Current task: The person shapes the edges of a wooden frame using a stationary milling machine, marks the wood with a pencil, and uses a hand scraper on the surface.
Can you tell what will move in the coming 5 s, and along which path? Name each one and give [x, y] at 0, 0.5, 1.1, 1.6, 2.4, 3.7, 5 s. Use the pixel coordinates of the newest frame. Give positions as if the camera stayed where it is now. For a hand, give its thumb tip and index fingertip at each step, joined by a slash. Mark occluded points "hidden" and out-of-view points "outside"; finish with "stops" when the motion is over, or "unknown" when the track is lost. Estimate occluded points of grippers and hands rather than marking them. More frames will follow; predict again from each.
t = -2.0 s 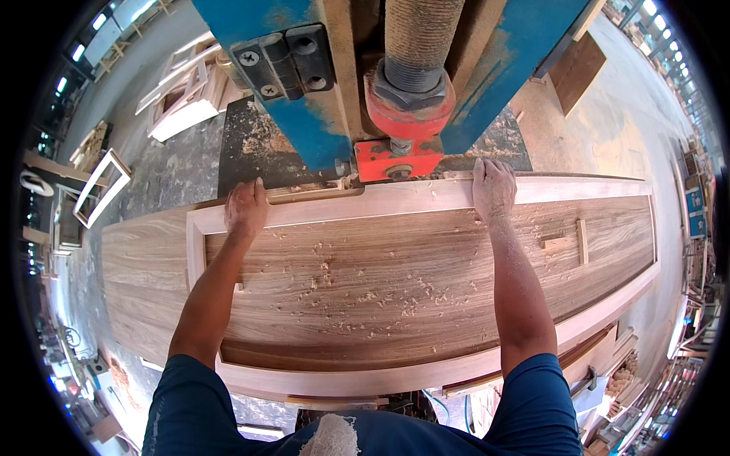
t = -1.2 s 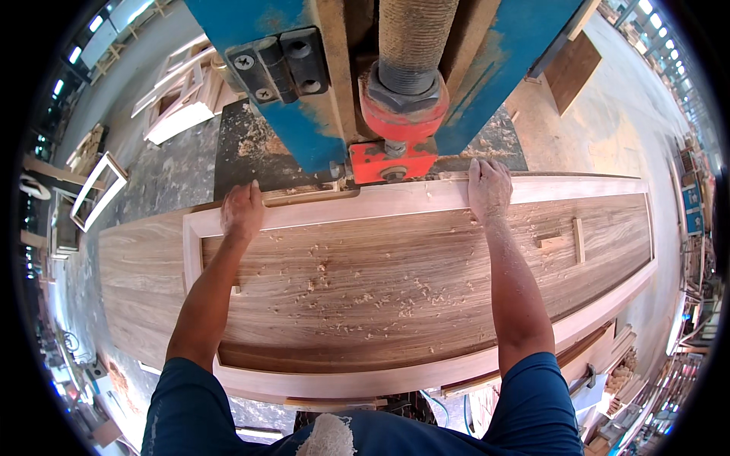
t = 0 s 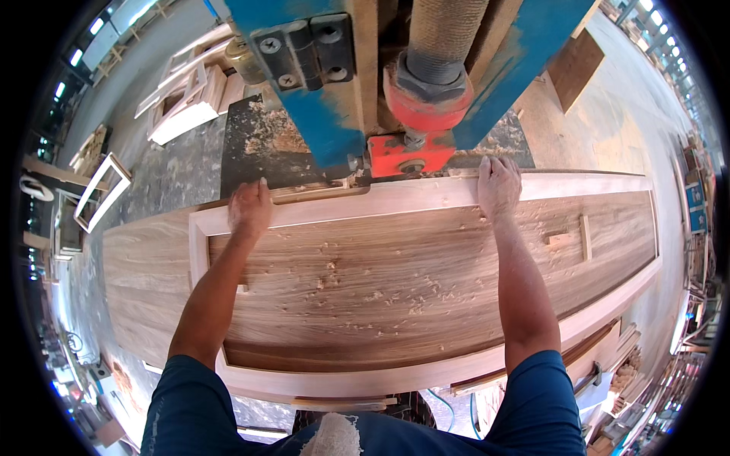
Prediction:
long wooden frame on a template board: [398, 282] [397, 284] [409, 287] [408, 293] [406, 287] [404, 281] [403, 278]
left hand: [264, 181]/[263, 191] [262, 185]/[260, 193] [254, 201]/[252, 210] [247, 210]/[244, 216] [243, 210]/[241, 217] [234, 213]/[231, 218] [243, 207]/[239, 205]
right hand: [488, 159]/[488, 164] [485, 160]/[485, 167] [481, 163]/[480, 170] [471, 165]/[470, 175] [466, 165]/[466, 173] [459, 168]/[458, 174] [465, 162]/[462, 166]

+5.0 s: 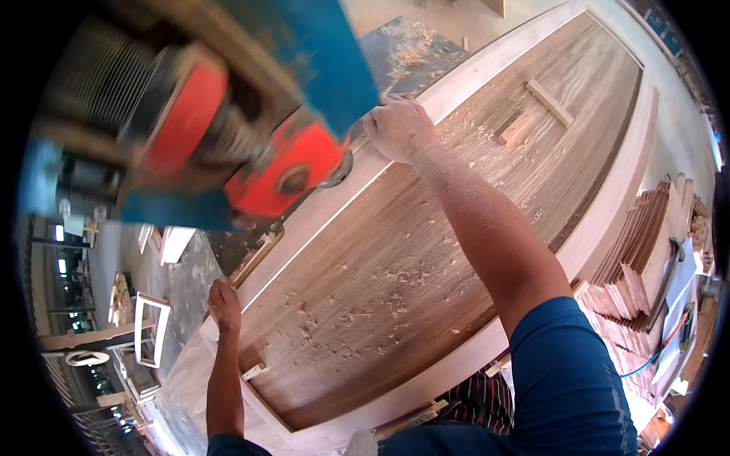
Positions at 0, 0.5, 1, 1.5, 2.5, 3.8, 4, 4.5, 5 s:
long wooden frame on a template board: [394, 268] [386, 274] [383, 275] [384, 278] [383, 266] [373, 281] [370, 282] [372, 278] [378, 280]
left hand: [228, 279]/[227, 279] [256, 309]/[228, 286] stops
right hand: [369, 117]/[377, 123] [372, 121]/[382, 122] [375, 123]/[387, 129] [373, 120]/[384, 127] [375, 114]/[383, 117] [399, 103]/[405, 105] [397, 102]/[403, 104] [392, 104]/[400, 110] [382, 112]/[390, 116]

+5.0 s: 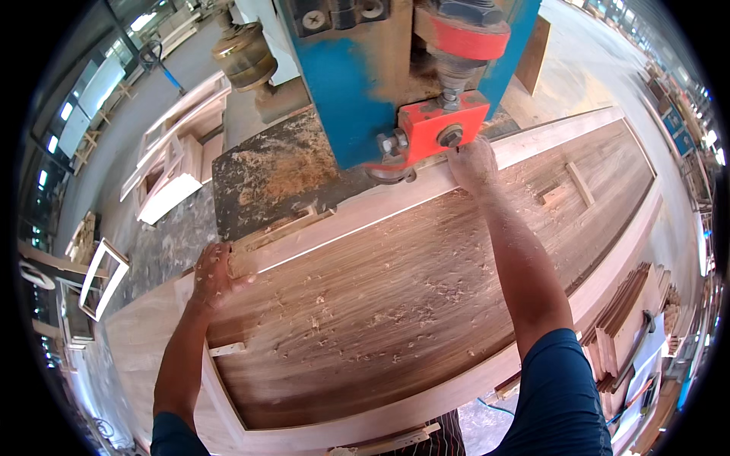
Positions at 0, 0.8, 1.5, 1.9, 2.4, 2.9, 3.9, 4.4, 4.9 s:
long wooden frame on a template board: [405, 290] [415, 288] [422, 284] [419, 285] [416, 289] [419, 286] [418, 281] stops
left hand: [252, 280]/[228, 244] [252, 292]/[230, 259] [254, 297]/[230, 264] [254, 294]/[227, 260] [255, 292]/[228, 258] [256, 291]/[227, 258] [255, 294]/[225, 258] stops
right hand: [454, 141]/[455, 147] [445, 142]/[444, 148] [443, 147]/[441, 149] [437, 154]/[443, 143] [438, 152]/[442, 142] [441, 144]/[446, 153] [440, 138]/[441, 147] [436, 135]/[439, 143] [435, 133]/[438, 143]

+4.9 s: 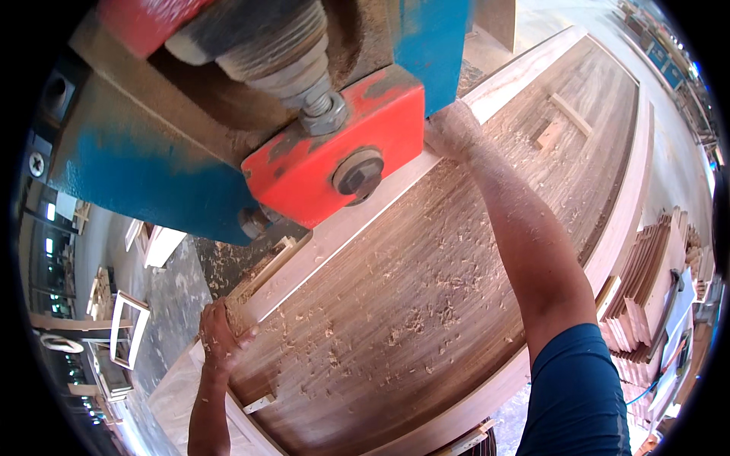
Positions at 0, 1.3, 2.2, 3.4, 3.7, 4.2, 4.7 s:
right hand: [418, 111]/[425, 121] [415, 108]/[422, 115] [413, 109]/[422, 113] [415, 105]/[425, 112] [417, 104]/[427, 110] [421, 99]/[427, 101] [433, 94]/[438, 95]

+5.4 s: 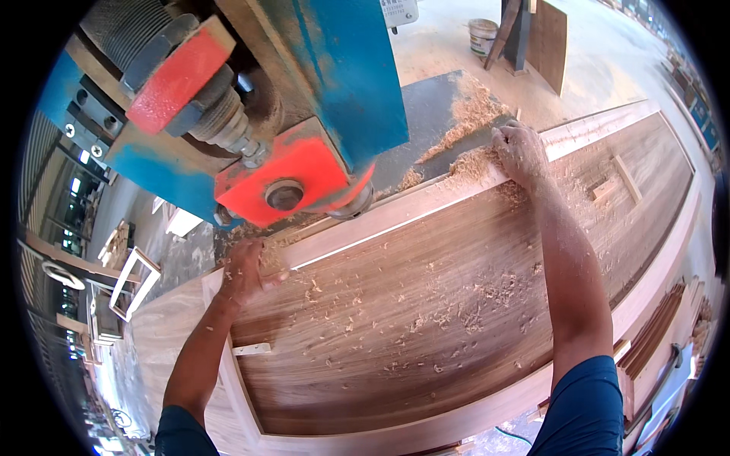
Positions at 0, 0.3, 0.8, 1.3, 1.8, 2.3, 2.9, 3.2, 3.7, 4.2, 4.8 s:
long wooden frame on a template board: [451, 287] [456, 280] [458, 284] [449, 294] [440, 302] [451, 293] [464, 287] [461, 284] [461, 286] [464, 287] [455, 284]
left hand: [283, 277]/[262, 240] [283, 276]/[266, 238] [290, 277]/[266, 240] [294, 284]/[270, 246] [306, 279]/[276, 246] [300, 287]/[273, 253] [301, 292]/[275, 258] [301, 294]/[273, 259] [298, 295]/[270, 257] [299, 292]/[271, 256] [305, 290]/[274, 253]
right hand: [496, 133]/[499, 139] [499, 131]/[502, 140] [500, 131]/[503, 139] [494, 133]/[496, 137] [501, 132]/[503, 136] [495, 135]/[497, 134] [486, 137]/[490, 134] [483, 138]/[487, 133] [491, 149]/[496, 148] [501, 159]/[505, 159] [502, 141]/[507, 142]

